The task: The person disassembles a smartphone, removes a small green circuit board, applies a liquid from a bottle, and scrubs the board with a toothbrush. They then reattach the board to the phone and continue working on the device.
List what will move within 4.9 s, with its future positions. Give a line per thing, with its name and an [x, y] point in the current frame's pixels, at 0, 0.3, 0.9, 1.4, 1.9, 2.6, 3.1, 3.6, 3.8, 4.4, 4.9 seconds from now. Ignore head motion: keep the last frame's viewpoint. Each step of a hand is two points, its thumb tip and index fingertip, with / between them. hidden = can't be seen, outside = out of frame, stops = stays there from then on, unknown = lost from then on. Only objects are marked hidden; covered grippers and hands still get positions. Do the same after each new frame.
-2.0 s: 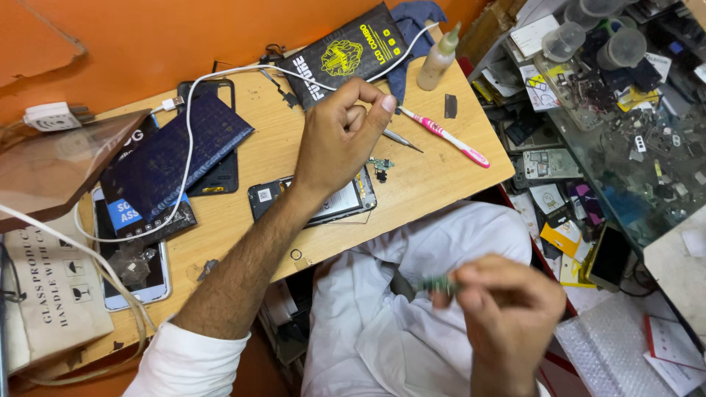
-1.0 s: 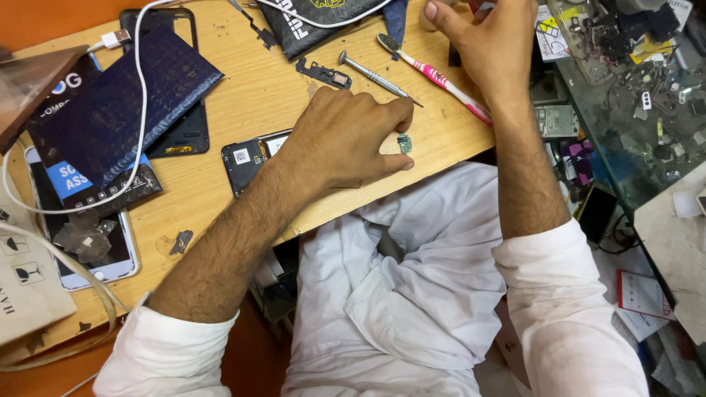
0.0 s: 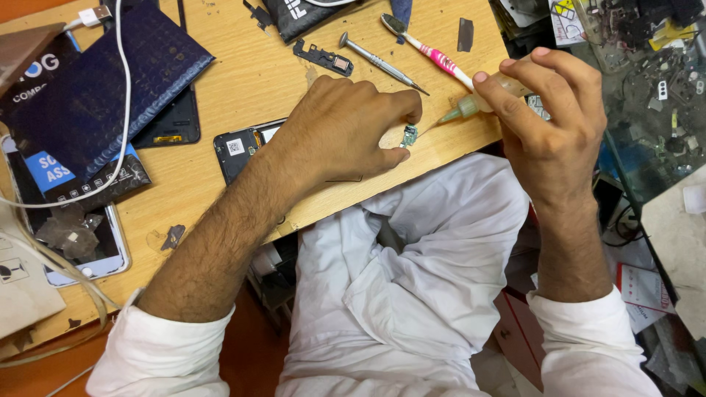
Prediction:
small green circuit board: [409, 136] [409, 136] [408, 139] [405, 139] [411, 141] [402, 147] [401, 149] [408, 142] [414, 151] [446, 144] [462, 128]
squeeze bottle with green nozzle: [489, 97] [488, 95] [499, 12] [439, 22] stops
pink and white toothbrush: [441, 60] [441, 60] [441, 60] [441, 60] [469, 155] [441, 169] [446, 168] [492, 159] [487, 162] [497, 167] [481, 156]
left hand: [399, 157]/[399, 121] [400, 157]/[401, 122] [396, 158]/[400, 125] [394, 159]/[403, 123] [399, 142]/[404, 131] [398, 152]/[409, 130] [398, 157]/[408, 128] [398, 155]/[393, 125] [399, 154]/[398, 142] [438, 147]/[447, 133] [445, 145]/[457, 124]
right hand: [502, 95]/[482, 83] [501, 97]/[482, 83] [478, 35]/outside [454, 34]/[473, 13] [480, 154]/[483, 141] [455, 176]/[448, 159] [459, 176]/[455, 161] [484, 167]/[492, 155] [477, 164]/[490, 151] [505, 160]/[497, 158] [482, 163]/[474, 153]

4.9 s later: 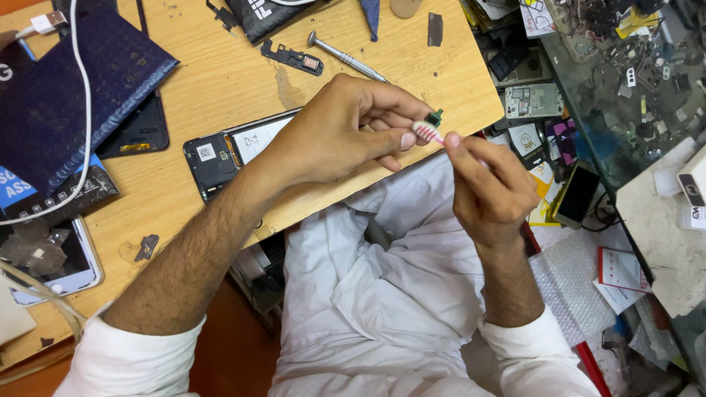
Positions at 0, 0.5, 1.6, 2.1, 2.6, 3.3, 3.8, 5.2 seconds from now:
small green circuit board: [432, 119] [427, 122] [420, 124] [421, 122] [419, 118] [378, 27] [337, 5] [414, 277]
pink and white toothbrush: [455, 147] [458, 154] [461, 145] [458, 139] [453, 137] [390, 45] [329, 34] [329, 34]
left hand: [416, 137]/[428, 116] [410, 134]/[420, 115] [411, 137]/[426, 116] [407, 138]/[421, 112] [406, 137]/[423, 111] [363, 34]/[371, 20] [318, 11]/[306, 33] [325, 26]/[362, 19]
right hand: [455, 153]/[446, 144] [461, 153]/[448, 144] [465, 146]/[453, 134] [462, 147]/[448, 137] [461, 148]/[445, 138] [383, 37]/[389, 27] outside [424, 276]/[467, 262]

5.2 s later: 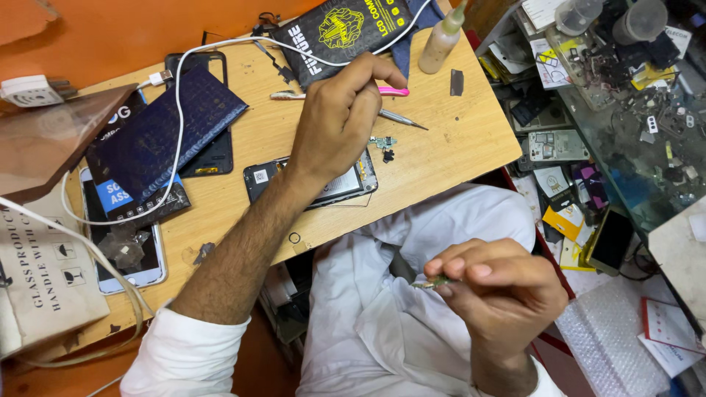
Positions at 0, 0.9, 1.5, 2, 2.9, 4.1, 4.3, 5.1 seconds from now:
small green circuit board: [432, 285] [403, 91] [374, 69] [376, 78] [357, 81] [367, 86] stops
small black rubber piece: [388, 156] [388, 156] [386, 156] [405, 106] [376, 85] [380, 92] [386, 81] [379, 92]
left hand: [367, 85]/[395, 80] [393, 86]/[394, 82] [378, 77]/[370, 66] [373, 78]/[377, 49] [353, 85]/[351, 63] [362, 90]/[361, 65] stops
right hand: [441, 285]/[479, 272] [412, 96]/[418, 79] [394, 154]/[390, 144] [406, 109]/[408, 96] [387, 85]/[385, 72] [387, 88]/[386, 75] [395, 82]/[394, 70] [391, 89]/[390, 76]

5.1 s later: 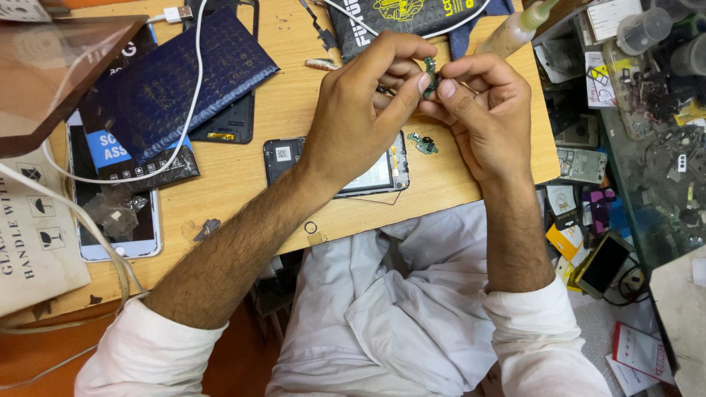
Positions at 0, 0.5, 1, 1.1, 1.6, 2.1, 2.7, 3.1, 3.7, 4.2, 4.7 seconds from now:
small green circuit board: [430, 75] [426, 74] [431, 74] [432, 77] [440, 84] [443, 85] [448, 77] [439, 66] [436, 76] stops
small black rubber piece: [434, 85] [430, 87] [436, 84] [437, 84] hidden hidden hidden hidden [444, 81] stops
left hand: [423, 81]/[427, 49] [421, 79]/[424, 48] [424, 84]/[428, 59] [428, 86]/[430, 61] [434, 94]/[439, 67] [434, 94]/[436, 68] [433, 94]/[433, 65] [428, 87]/[430, 47] [427, 79]/[432, 70] stops
right hand: [447, 84]/[450, 69] [441, 89]/[444, 73] [443, 86]/[456, 73] [443, 83]/[456, 71] [449, 87]/[471, 82] [453, 91]/[471, 80] [453, 91]/[465, 74] [447, 87]/[461, 73] [439, 92]/[454, 73] [461, 90]/[476, 68] [441, 88]/[455, 69]

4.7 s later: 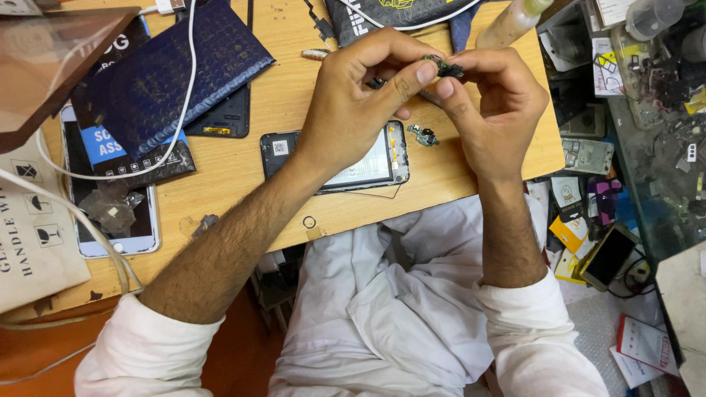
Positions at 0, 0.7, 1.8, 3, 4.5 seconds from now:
small green circuit board: [442, 66] [447, 73] [447, 72] [444, 79] [405, 28]
small black rubber piece: [452, 71] [460, 78] hidden hidden [420, 37]
left hand: [427, 70]/[432, 63] [438, 77]/[439, 66] [429, 81]/[438, 59] [433, 79]/[433, 74] [404, 34]/[398, 33]
right hand: [443, 79]/[458, 60] [448, 80]/[464, 68] [464, 70]/[467, 61] [456, 75]/[463, 65] [449, 110]/[450, 98]

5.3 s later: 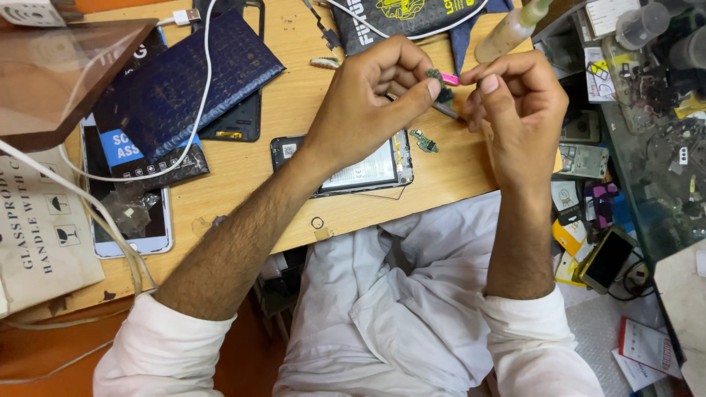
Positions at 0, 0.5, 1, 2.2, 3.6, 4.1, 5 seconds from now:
small green circuit board: [438, 83] [445, 101] [442, 98] [442, 84] [447, 88] [451, 86] [466, 89]
small black rubber piece: [445, 95] [440, 118] [435, 115] [432, 98] [440, 104] hidden hidden
left hand: [437, 89]/[429, 82] [438, 98]/[440, 99] [436, 95]/[436, 97] [434, 86]/[434, 79] [439, 91]/[436, 81] [443, 96]/[439, 80] [449, 103]/[448, 72]
right hand: [490, 75]/[490, 77] [471, 79]/[476, 73] [466, 91]/[469, 81] [459, 86]/[464, 73] [464, 85]/[465, 71] [457, 87]/[470, 70] [462, 94]/[470, 85]

